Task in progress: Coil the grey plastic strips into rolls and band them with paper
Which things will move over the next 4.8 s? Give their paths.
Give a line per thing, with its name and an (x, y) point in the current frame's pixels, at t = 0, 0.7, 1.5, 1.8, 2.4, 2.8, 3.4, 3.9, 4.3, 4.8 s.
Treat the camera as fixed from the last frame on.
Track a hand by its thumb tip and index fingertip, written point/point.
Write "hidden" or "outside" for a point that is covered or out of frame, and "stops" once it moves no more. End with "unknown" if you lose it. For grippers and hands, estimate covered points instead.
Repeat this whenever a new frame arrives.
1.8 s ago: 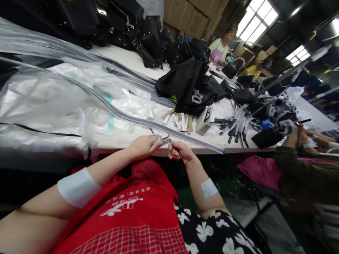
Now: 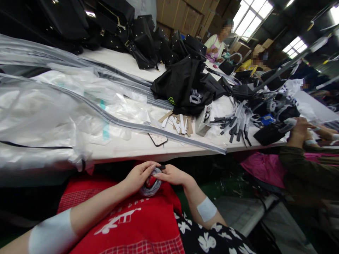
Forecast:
grey plastic strip: (151, 183) (149, 187) (149, 189) (149, 189) (149, 190) (148, 191) (147, 188) (149, 189) stops
brown and white paper band: hidden hidden (174, 156) (162, 169) (159, 175) (164, 166) (162, 162) (164, 165) stops
brown and white paper band: hidden hidden hidden hidden hidden (167, 171) (161, 172) (181, 143) (175, 136) (180, 140)
left hand: (157, 168)/(160, 168) (156, 172)/(158, 173) (156, 173)/(159, 174) (156, 174)/(157, 176) (148, 167)/(158, 176) (156, 171)/(153, 181) (152, 169)/(153, 177) (155, 170)/(152, 179) stops
right hand: (155, 177)/(161, 183) (186, 145)/(185, 146) (189, 151)/(188, 157) (178, 160)/(179, 170) (172, 163)/(178, 174) (170, 168)/(177, 171) (168, 167)/(170, 172) (191, 143)/(192, 148) (184, 137)/(184, 145) (190, 142)/(194, 145)

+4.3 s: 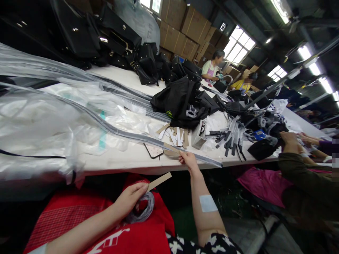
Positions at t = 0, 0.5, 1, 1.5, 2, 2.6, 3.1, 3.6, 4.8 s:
grey plastic strip: (141, 207) (140, 208) (140, 207) (141, 204) (142, 205) (145, 210) (146, 210) (146, 208) (148, 193)
brown and white paper band: (159, 181) (159, 181) (149, 189) (153, 211) (150, 207) (150, 194) (155, 191) (154, 190) (157, 182)
brown and white paper band: (172, 148) (176, 152) stops
left hand: (149, 185)/(148, 195) (150, 186)/(146, 196) (147, 183)/(149, 193) (144, 178)/(152, 189) (146, 182)/(151, 189) (151, 198)/(154, 199) (152, 198)/(154, 202) (153, 194)/(151, 197) (156, 174)/(158, 179)
right hand: (180, 150)/(180, 158) (186, 155)/(190, 158) (162, 185)/(162, 181) (151, 212)/(152, 214) (149, 207)/(150, 212) (150, 190)/(155, 194) (152, 187)/(155, 194) (153, 192)/(152, 195) (160, 194)/(156, 176)

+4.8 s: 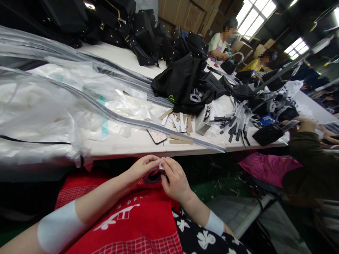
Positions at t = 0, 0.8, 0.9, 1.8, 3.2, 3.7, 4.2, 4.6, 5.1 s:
grey plastic strip: (153, 176) (155, 163) (155, 164) (152, 160) hidden (156, 158) (197, 88) stops
grey plastic strip: (112, 118) (112, 118) (112, 118) (112, 118) (112, 118) (112, 118) (112, 118) (124, 121) (128, 122)
brown and white paper band: (161, 166) (158, 162) (158, 162) (153, 156) hidden (159, 148) hidden hidden hidden
left hand: (160, 159)/(162, 163) (160, 164)/(159, 161) (161, 164)/(159, 161) (156, 156)/(154, 155) unknown
right hand: (165, 177)/(160, 160) (212, 121)/(209, 124) (209, 121)/(208, 124) (173, 149)/(172, 150) unknown

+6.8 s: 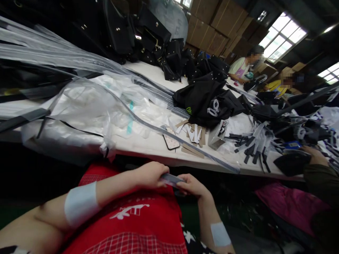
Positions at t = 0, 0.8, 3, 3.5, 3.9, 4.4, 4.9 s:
grey plastic strip: (172, 181) (172, 184) hidden (186, 152) (185, 164) (185, 173) (196, 170)
left hand: (165, 186)/(165, 180) (158, 186)/(148, 194) unknown
right hand: (177, 184)/(175, 187) (180, 182)/(181, 192) unknown

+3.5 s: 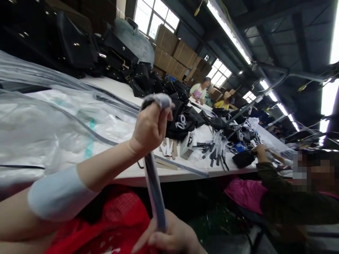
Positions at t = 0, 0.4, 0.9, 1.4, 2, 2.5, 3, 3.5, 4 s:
grey plastic strip: (151, 166) (156, 178) (152, 187) (161, 184) (176, 162) (176, 186) (169, 167) (171, 173) (164, 184)
left hand: (165, 112)/(172, 114) (137, 151)/(137, 154) (154, 170)/(155, 191) (157, 180)/(149, 194) (181, 162)/(179, 165) (181, 190)/(169, 192) (174, 156)/(176, 164) (175, 180)/(168, 182) (170, 170)/(163, 189)

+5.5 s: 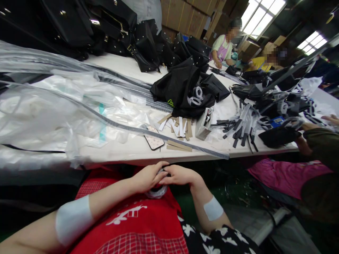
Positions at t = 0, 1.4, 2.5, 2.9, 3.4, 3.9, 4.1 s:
grey plastic strip: (157, 188) (144, 190) (143, 194) stops
brown and white paper band: (180, 145) (178, 141) (148, 188) (151, 184) (155, 179) stops
left hand: (164, 171)/(167, 164) (153, 175)/(153, 181) (151, 174)/(151, 182) (151, 174)/(150, 181) (154, 180)/(151, 186) (152, 182)/(152, 186) (149, 179)/(149, 184)
right hand: (161, 182)/(161, 180) (185, 147)/(184, 145) (151, 187)/(156, 188) (149, 186)/(155, 187) (152, 178)/(155, 178) (150, 174)/(150, 179) (151, 173)/(150, 176)

